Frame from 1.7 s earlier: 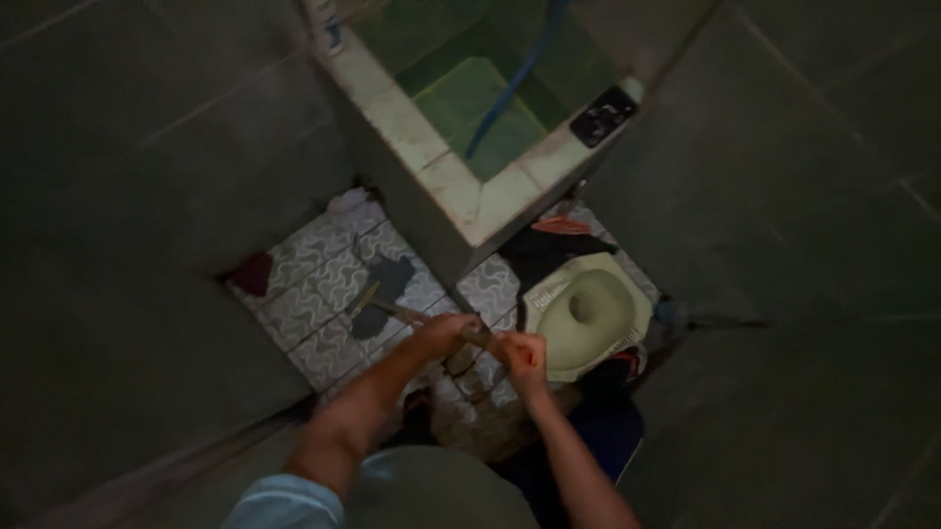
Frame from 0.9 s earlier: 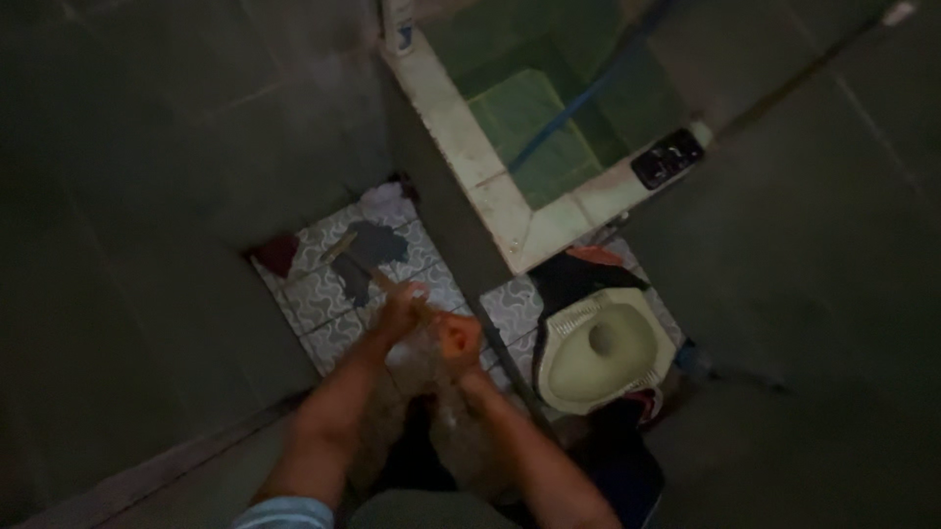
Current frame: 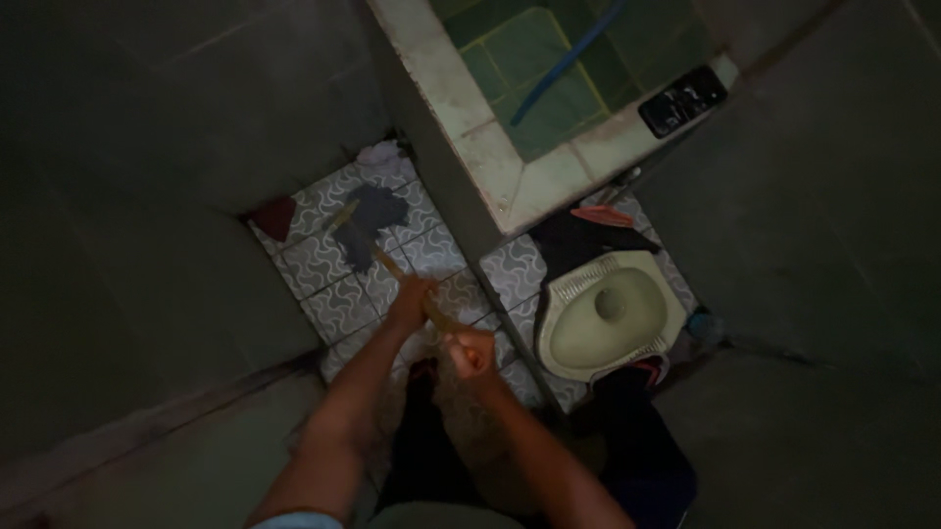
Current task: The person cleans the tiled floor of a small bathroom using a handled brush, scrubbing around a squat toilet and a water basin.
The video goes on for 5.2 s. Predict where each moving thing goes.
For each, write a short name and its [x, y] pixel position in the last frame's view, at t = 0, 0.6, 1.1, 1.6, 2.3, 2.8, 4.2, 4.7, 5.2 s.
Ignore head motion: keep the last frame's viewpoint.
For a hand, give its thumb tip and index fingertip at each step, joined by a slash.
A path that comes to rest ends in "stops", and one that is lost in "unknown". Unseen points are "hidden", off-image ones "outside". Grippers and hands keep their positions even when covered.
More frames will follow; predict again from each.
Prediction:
mop with yellow handle and grey head: [387, 262] [439, 332] [403, 297] [361, 244] [372, 288] [384, 297] [404, 283] [377, 279] [374, 274]
left hand: [437, 299]/[440, 283] [491, 369]/[493, 354] [454, 326]/[462, 310] [416, 288]/[417, 280] [421, 318]/[426, 310] [435, 327]/[439, 316] [446, 310]/[455, 306] [434, 313]/[442, 303] [430, 307]/[434, 296]
right hand: [453, 339]/[453, 350] [517, 415]/[515, 424] [477, 390]/[483, 403] [433, 331]/[437, 341] [438, 378]/[445, 383] [462, 379]/[466, 389] [476, 341]/[490, 360] [477, 359]/[482, 376] [446, 349]/[453, 358]

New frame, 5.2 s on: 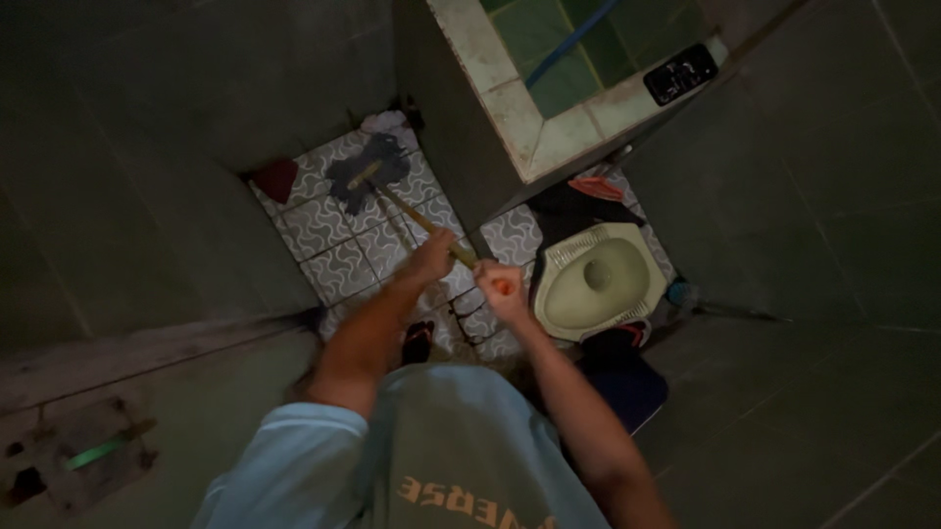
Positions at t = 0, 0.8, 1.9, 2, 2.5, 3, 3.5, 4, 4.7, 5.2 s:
mop with yellow handle and grey head: [409, 212] [411, 233] [442, 230] [452, 227] [396, 253] [411, 241] [391, 249] [408, 240] [404, 224] [403, 231]
left hand: [453, 252]/[457, 241] [477, 261]/[464, 259] [488, 262]/[487, 256] [495, 260]/[491, 254] [457, 279]/[449, 277] [476, 267]/[466, 267] [454, 273]/[445, 273] [462, 276]/[461, 273] [452, 257]/[456, 247] [452, 264]/[457, 260]
right hand: [481, 277]/[487, 286] [493, 310]/[507, 313] [519, 292]/[533, 302] [520, 294]/[539, 304] [482, 295]/[501, 303] [498, 291]/[512, 302] [465, 296]/[480, 302] [497, 295]/[513, 305] [481, 293]/[497, 303] [483, 301]/[498, 313]

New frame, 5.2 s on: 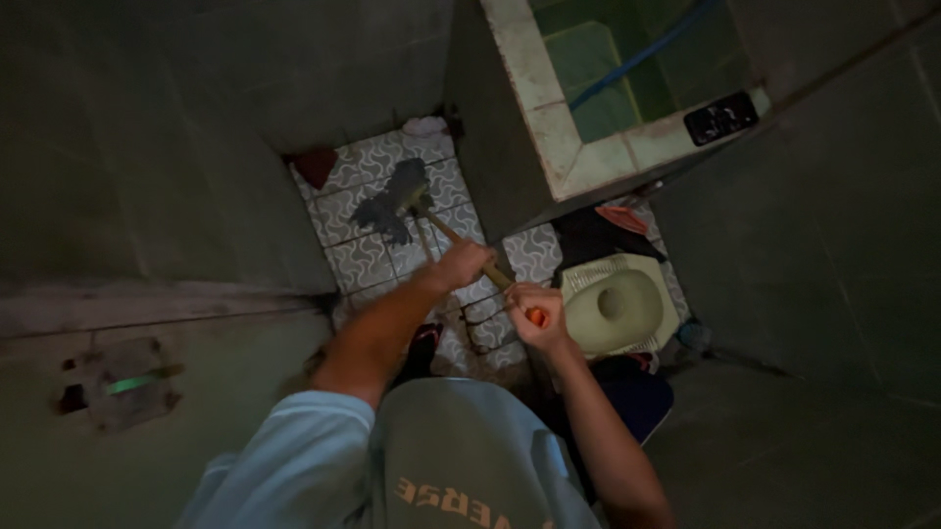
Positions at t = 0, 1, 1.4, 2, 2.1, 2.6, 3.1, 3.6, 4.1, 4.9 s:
mop with yellow handle and grey head: [440, 225] [442, 181] [448, 217] [422, 191] [421, 185] [429, 197] [481, 232] [476, 255] [417, 197] [417, 205]
left hand: [479, 267]/[485, 263] [481, 230]/[488, 222] [492, 262]/[501, 250] [458, 245]/[456, 245] [450, 240]/[449, 238] [458, 246]/[459, 239] [513, 285]/[515, 279] [506, 302]/[502, 298] [433, 250]/[431, 245] [463, 253]/[470, 244]
right hand: [512, 301]/[525, 314] [519, 280]/[525, 298] [534, 292]/[544, 309] [483, 286]/[487, 294] [476, 275]/[479, 283] [484, 293]/[485, 297] [554, 327]/[554, 334] [550, 350]/[546, 357] [465, 285]/[469, 284] [498, 285]/[499, 291]

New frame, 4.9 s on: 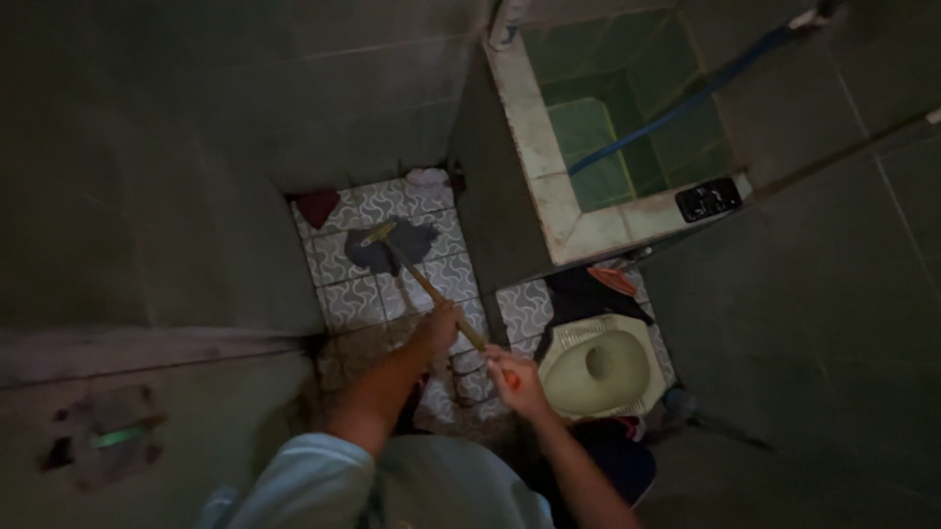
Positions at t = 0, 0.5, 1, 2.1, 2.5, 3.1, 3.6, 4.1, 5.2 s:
mop with yellow handle and grey head: [416, 275] [419, 277] [412, 285] [428, 252] [435, 280] [441, 280] [431, 265] [473, 287] [393, 289]
left hand: [457, 321]/[465, 312] [461, 317]/[460, 299] [427, 299]/[446, 302] [452, 290]/[454, 286] [461, 311]/[464, 308] [476, 319]/[461, 306] [470, 318]/[467, 290] [499, 342]/[513, 322] [446, 332]/[445, 321]
right hand: [492, 363]/[492, 369] [488, 365]/[491, 365] [463, 373]/[462, 369] [477, 395]/[486, 354] [497, 403]/[496, 377] [490, 384]/[490, 380] [480, 368]/[485, 351] [525, 393]/[532, 382] [468, 381]/[471, 376]

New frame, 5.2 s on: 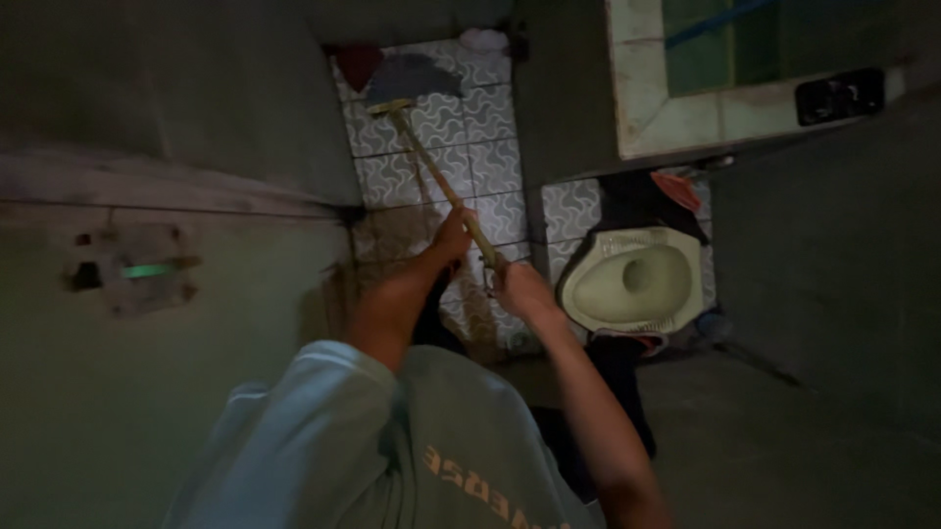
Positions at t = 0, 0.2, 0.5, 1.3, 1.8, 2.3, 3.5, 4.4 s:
mop with yellow handle and grey head: [429, 165] [412, 169] [446, 172] [486, 175] [434, 198] [465, 192] [454, 140] [413, 188]
left hand: [479, 222]/[480, 211] [468, 229]/[464, 211] [512, 239]/[490, 206] [523, 240]/[513, 230] [498, 253]/[492, 243] [505, 255]/[507, 248] [492, 228]/[493, 206] [454, 248]/[455, 240]
right hand: [497, 276]/[500, 271] [486, 278]/[490, 272] [519, 289]/[522, 280] [529, 294]/[533, 291] [524, 308]/[530, 307] [531, 321]/[535, 314] [520, 275]/[522, 276] [475, 307]/[478, 296]

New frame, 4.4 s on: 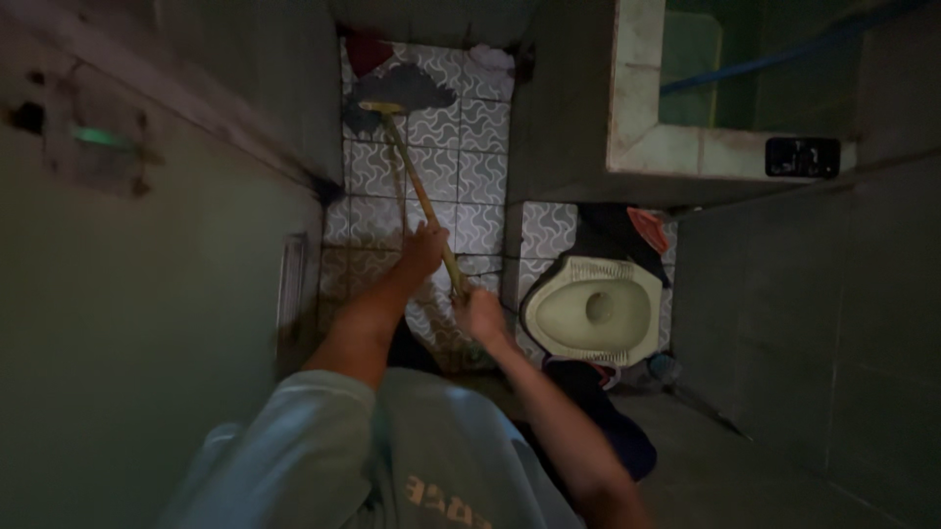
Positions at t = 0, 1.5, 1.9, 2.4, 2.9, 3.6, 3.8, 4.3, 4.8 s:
mop with yellow handle and grey head: [412, 172] [457, 143] [497, 106] [462, 67] [448, 71] [528, 150] [533, 156] [527, 148] [440, 156]
left hand: [444, 244]/[446, 235] [476, 199]/[487, 183] [511, 169]/[521, 158] [479, 144]/[481, 136] [471, 142]/[478, 122] [528, 218]/[542, 202] [528, 221]/[539, 211] [519, 218]/[529, 212] [478, 220]/[479, 214]
right hand: [458, 302]/[462, 293] [497, 260]/[500, 247] [542, 223]/[547, 227] [485, 189]/[490, 193] [481, 187]/[486, 185] [551, 256]/[554, 252] [548, 265]/[551, 263] [535, 264]/[541, 264] [510, 259]/[514, 253]

